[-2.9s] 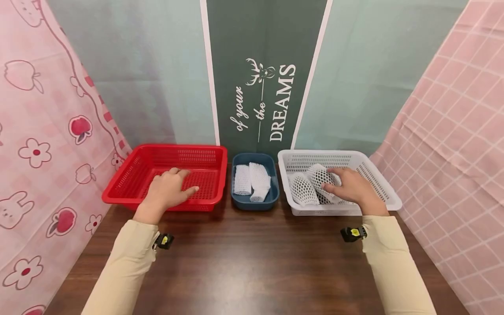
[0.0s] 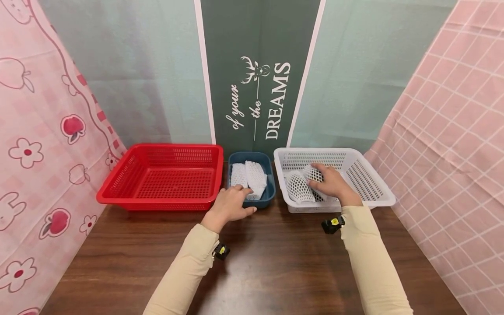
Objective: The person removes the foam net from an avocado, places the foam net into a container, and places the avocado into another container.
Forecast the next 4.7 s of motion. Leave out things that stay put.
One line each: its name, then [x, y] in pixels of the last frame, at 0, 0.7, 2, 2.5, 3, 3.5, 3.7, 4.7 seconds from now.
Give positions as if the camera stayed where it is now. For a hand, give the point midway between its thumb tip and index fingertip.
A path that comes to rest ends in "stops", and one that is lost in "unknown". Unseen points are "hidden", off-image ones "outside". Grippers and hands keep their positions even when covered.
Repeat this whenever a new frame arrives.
dark green avocado: [315, 178] [315, 167] [286, 179] [272, 187] [263, 199] [255, 209] [251, 215] [251, 218]
white foam net sleeve: [314, 177] [313, 165] [284, 178] [270, 186] [262, 198] [253, 209] [249, 215] [249, 218]
left hand: [259, 202] [249, 186] [220, 197] [214, 207] [218, 223] [212, 232] [210, 232] [208, 233]
right hand: [317, 173] [316, 164] [287, 177] [275, 186] [267, 200] [258, 212] [254, 217] [253, 218]

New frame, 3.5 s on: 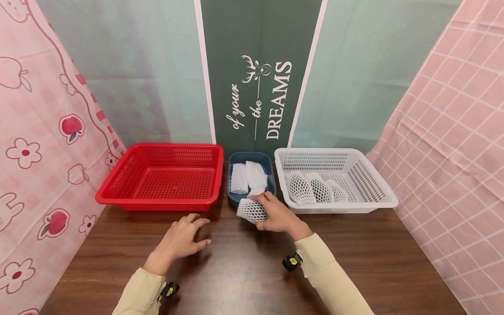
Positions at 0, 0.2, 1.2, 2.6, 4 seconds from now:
white foam net sleeve: [253, 211] [249, 217] [249, 219] [255, 220] [257, 220]
left hand: [211, 234] [210, 234] [207, 234] [231, 223] [244, 226]
right hand: [258, 213] [254, 218] [253, 220] [273, 218] [274, 221]

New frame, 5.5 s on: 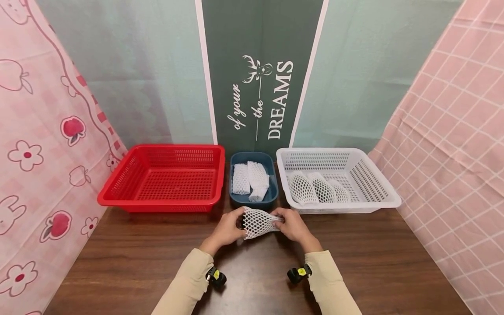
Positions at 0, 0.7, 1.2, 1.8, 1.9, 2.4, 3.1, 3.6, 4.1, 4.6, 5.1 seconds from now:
dark green avocado: [255, 222] [246, 220] [239, 220] [230, 222] [227, 223] [223, 225] [202, 229] [192, 231] [186, 231] [188, 232] [189, 228]
white foam net sleeve: [260, 222] [260, 220] [263, 220] [267, 220] [267, 220] [265, 219] [251, 201] [249, 184] stops
left hand: [251, 227] [245, 224] [239, 224] [228, 227] [225, 228] [221, 229] [200, 234] [188, 235] stops
right hand: [278, 223] [281, 221] [285, 221] [290, 221] [291, 222] [289, 222] [275, 207] [272, 189] [268, 187] [270, 189] [263, 192]

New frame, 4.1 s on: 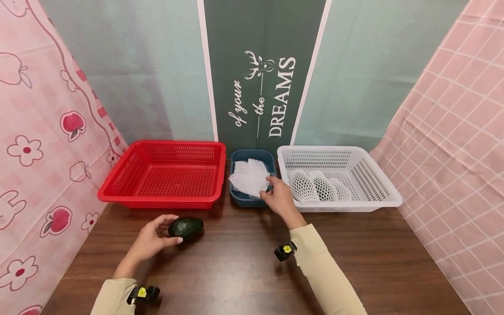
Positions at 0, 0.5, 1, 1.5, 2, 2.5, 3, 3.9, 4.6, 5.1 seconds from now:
dark green avocado: [186, 228] [188, 229] [189, 225] [189, 220] [188, 208] [182, 194] [161, 167] stops
left hand: [183, 232] [184, 233] [185, 230] [185, 225] [184, 212] [179, 197] [175, 189] [201, 199] [228, 202] [240, 207]
right hand: [268, 185] [271, 187] [263, 190] [256, 194] [246, 195] [236, 198] [233, 201] [250, 198] [272, 191] [284, 188]

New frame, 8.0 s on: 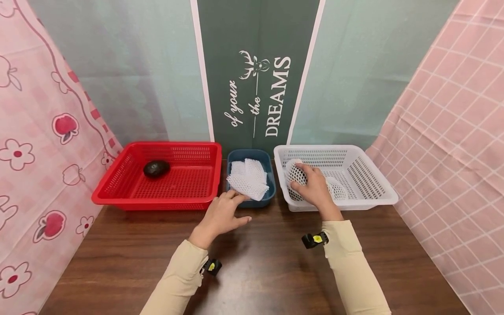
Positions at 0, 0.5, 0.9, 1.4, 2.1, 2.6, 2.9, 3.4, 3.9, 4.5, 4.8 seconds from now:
avocado in white foam net: [298, 175] [286, 179] [275, 185] [261, 199] [252, 204] [250, 202] [248, 212] [247, 220] [249, 219] stops
left hand: [254, 212] [246, 216] [239, 220] [231, 222] [218, 227] [213, 228] [210, 230] [206, 231] [205, 231] [212, 229] [222, 227]
right hand: [300, 175] [289, 181] [280, 189] [268, 203] [261, 206] [261, 204] [258, 215] [256, 221] [258, 220] [264, 217] [267, 218]

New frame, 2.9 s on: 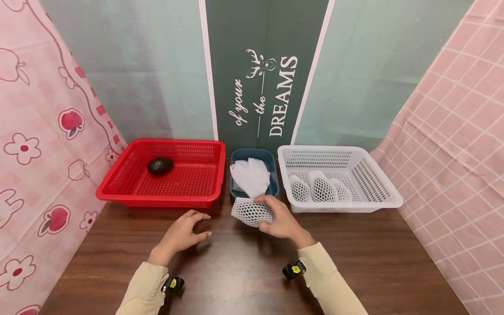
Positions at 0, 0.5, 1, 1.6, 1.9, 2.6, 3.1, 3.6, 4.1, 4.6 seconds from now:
left hand: [213, 229] [209, 230] [208, 230] [215, 228] [225, 226] [236, 221] [243, 222] [247, 223] stops
right hand: [262, 215] [260, 220] [261, 220] [267, 217] [270, 218] [277, 219] [279, 221] stops

